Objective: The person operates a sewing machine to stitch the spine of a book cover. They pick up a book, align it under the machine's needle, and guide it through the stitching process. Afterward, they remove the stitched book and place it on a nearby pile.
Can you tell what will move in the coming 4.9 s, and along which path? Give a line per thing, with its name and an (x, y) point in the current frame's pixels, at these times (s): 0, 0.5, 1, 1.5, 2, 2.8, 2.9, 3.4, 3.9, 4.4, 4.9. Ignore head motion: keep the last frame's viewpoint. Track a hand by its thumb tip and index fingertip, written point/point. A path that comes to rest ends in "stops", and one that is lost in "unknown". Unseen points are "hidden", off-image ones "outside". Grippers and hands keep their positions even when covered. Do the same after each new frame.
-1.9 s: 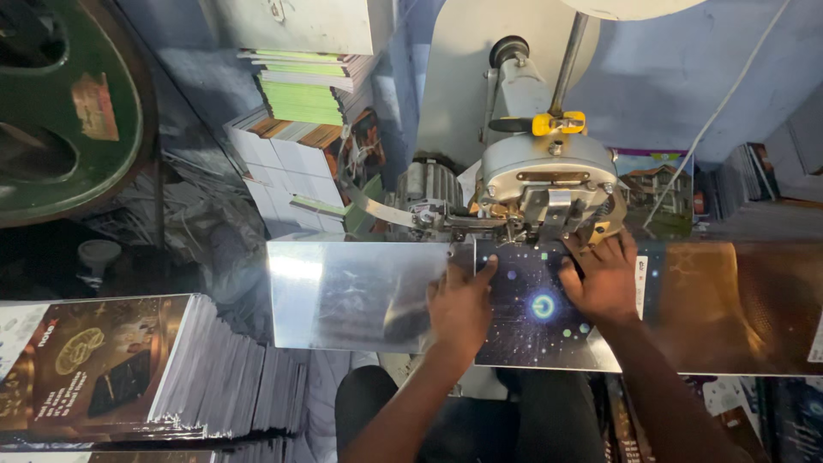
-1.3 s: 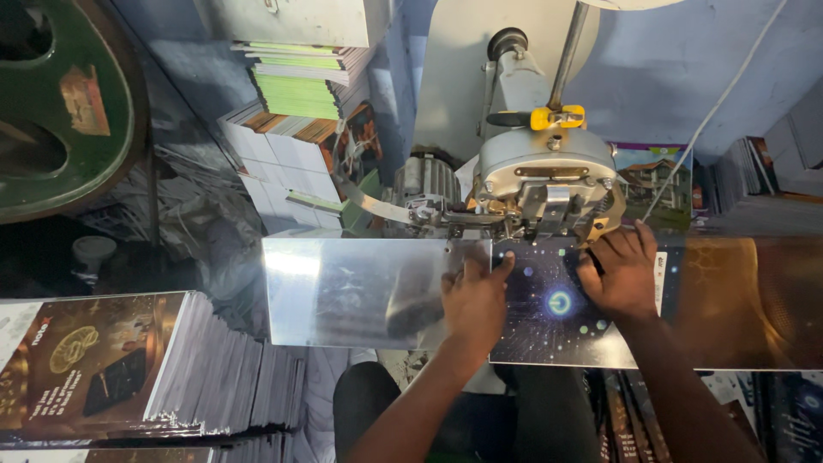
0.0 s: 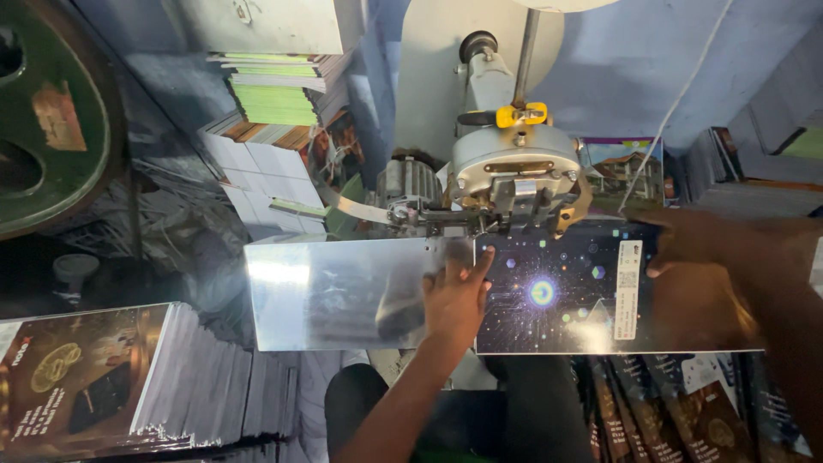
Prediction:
blue and brown glossy book: (656, 288) (714, 302) (792, 329) outside (738, 401) (628, 391) stops
left hand: (487, 286)/(491, 252) (497, 295)/(485, 252) (499, 298)/(487, 254) (498, 300)/(487, 254) (498, 301)/(489, 254) (494, 302)/(488, 256) (493, 302)/(487, 256) (466, 307)/(464, 281) (416, 310)/(416, 279) (378, 306)/(367, 279) (339, 310)/(326, 281)
right hand: (648, 277)/(624, 210) (714, 279)/(714, 249) (788, 345)/(794, 329) (783, 385)/(789, 363) (711, 395)/(718, 367) (631, 300)/(645, 263) (605, 296)/(616, 260) (539, 290)/(542, 260) (461, 293)/(461, 266) (395, 290)/(381, 260) (360, 271)/(356, 230)

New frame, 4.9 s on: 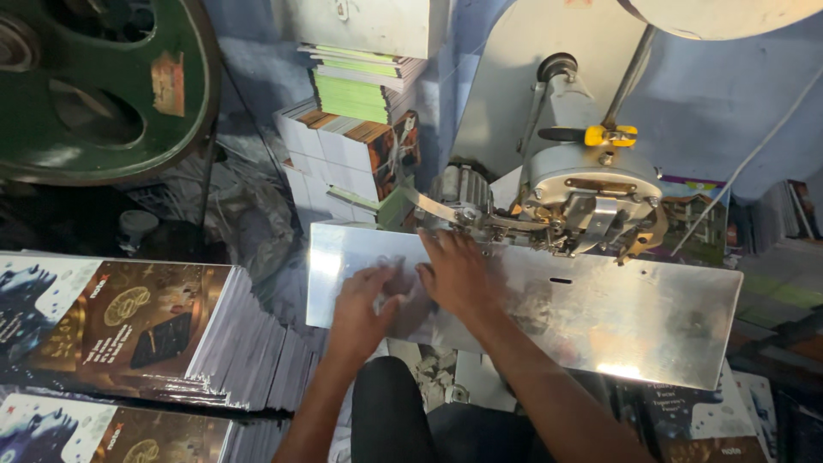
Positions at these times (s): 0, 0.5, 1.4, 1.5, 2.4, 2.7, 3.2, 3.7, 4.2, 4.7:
blue and brown glossy book: (75, 322) (75, 322) (68, 321) (72, 322) (81, 336) (104, 333) (114, 333) (146, 333) (228, 323) (254, 320)
left hand: (396, 301)/(389, 271) (284, 311)/(267, 279) (210, 354)/(191, 330) (208, 360)/(195, 334) (225, 375)/(203, 359) (248, 376)/(226, 358) (260, 386)/(237, 369) (273, 364)/(255, 358) (281, 272)/(276, 236) (304, 269)/(305, 247)
right hand: (419, 268)/(423, 228) (416, 269)/(423, 230) (415, 271)/(420, 233) (415, 270)/(421, 232) (307, 349)/(322, 312) (266, 346)/(259, 362) (255, 346)/(255, 342) (301, 334)/(296, 310) (378, 313)/(370, 294) (404, 306)/(393, 286)

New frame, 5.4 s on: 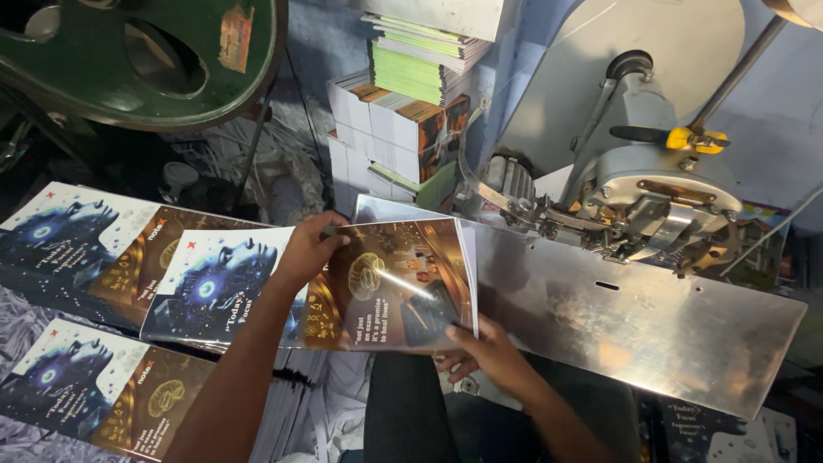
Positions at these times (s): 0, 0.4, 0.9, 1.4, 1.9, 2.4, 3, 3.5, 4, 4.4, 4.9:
blue and brown glossy book: (309, 286) (320, 290) (350, 291) (359, 293) (346, 286) (332, 267) (308, 290) (271, 272) (263, 205) (325, 219) (373, 254)
left hand: (345, 239)/(345, 228) (363, 243)/(365, 226) (296, 234)/(269, 230) (245, 229)/(227, 219) (169, 279)/(185, 289) (122, 269)/(112, 238) (102, 219)/(89, 197) (33, 191)/(7, 169) (36, 120)/(10, 95) (162, 120)/(149, 97) (248, 174)/(240, 155)
right hand: (451, 328)/(445, 322) (475, 330)/(466, 334) (514, 338)/(507, 343) (533, 339)/(527, 345) (517, 331)/(510, 332) (508, 318)/(501, 324) (536, 311)/(544, 348) (495, 331)/(473, 314) (474, 268)/(458, 261) (499, 247)/(486, 240) (541, 259)/(533, 263)

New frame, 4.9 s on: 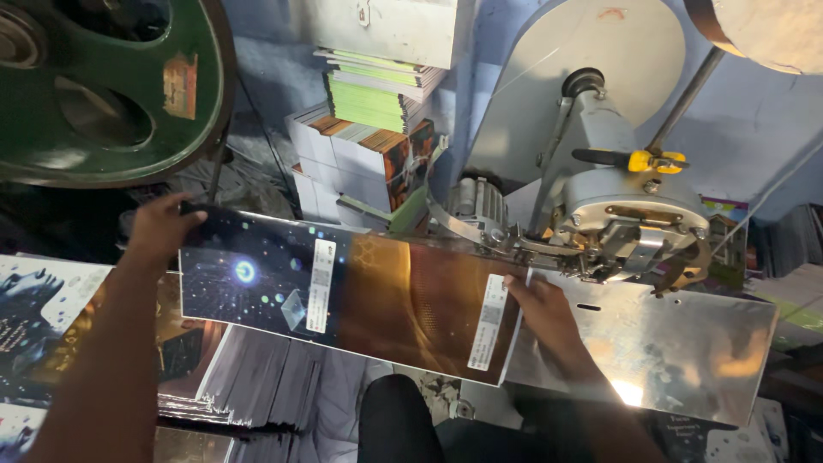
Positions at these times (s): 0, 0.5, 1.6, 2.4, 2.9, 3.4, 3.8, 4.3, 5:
blue and brown glossy book: (341, 291) (362, 298) (392, 305) (428, 310) (427, 312) (432, 315) (462, 318) (484, 323) (507, 326)
left hand: (204, 218)/(194, 199) (230, 222)/(227, 209) (264, 236)/(262, 217) (294, 244)/(292, 226) (293, 246)/(291, 226) (299, 248)/(295, 228) (331, 253)/(325, 230) (348, 257)/(340, 232) (368, 260)/(361, 235)
right hand: (511, 283)/(504, 286) (532, 285)/(531, 283) (560, 290)/(555, 300) (597, 305)/(624, 271) (600, 310)/(613, 277) (603, 313)/(616, 279) (640, 319)/(658, 291) (665, 320)/(678, 286) (626, 310)/(647, 287)

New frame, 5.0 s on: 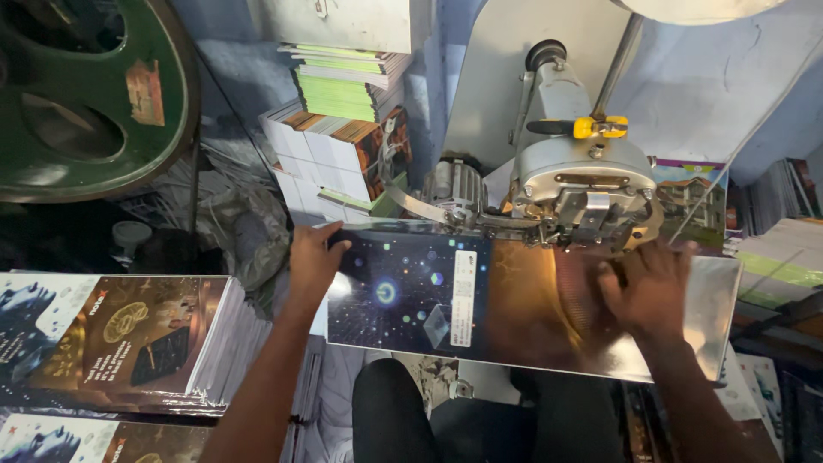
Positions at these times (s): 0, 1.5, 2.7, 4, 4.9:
blue and brown glossy book: (489, 298) (564, 311) (622, 318) (672, 320) (711, 323)
left hand: (350, 246)/(340, 222) (402, 268)/(404, 247) (449, 275)/(458, 258) (489, 290)/(506, 260) (518, 291)/(539, 262)
right hand: (603, 272)/(623, 248) (568, 269)/(583, 243) (576, 275)/(591, 242) (570, 271)/(576, 246) (602, 271)/(608, 245)

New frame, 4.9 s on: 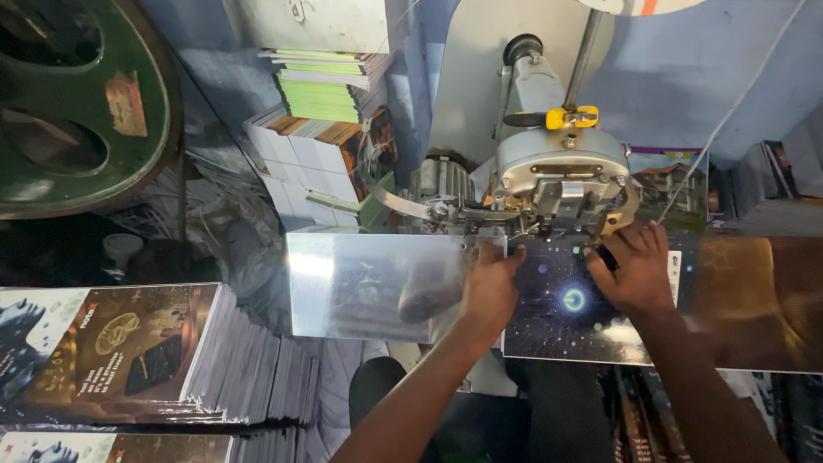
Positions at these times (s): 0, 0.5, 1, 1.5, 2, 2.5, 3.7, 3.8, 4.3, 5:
blue and brown glossy book: (694, 302) (697, 304) (706, 302) (729, 309) (799, 341) outside (695, 414) stops
left hand: (508, 281)/(527, 251) (512, 279)/(530, 250) (517, 285)/(534, 247) (523, 280)/(534, 246) (530, 282)/(532, 246) (535, 286)/(533, 245) (535, 289)/(533, 245) (534, 289)/(533, 246) (514, 289)/(512, 252) (407, 282)/(405, 259)
right hand: (589, 257)/(593, 231) (602, 260)/(610, 245) (701, 291)/(675, 225) (730, 295)/(719, 250) (772, 348)/(780, 320) (760, 408)/(776, 383) (709, 322)/(723, 290) (696, 312)/(714, 280) (591, 293)/(611, 257) (467, 276)/(462, 248)

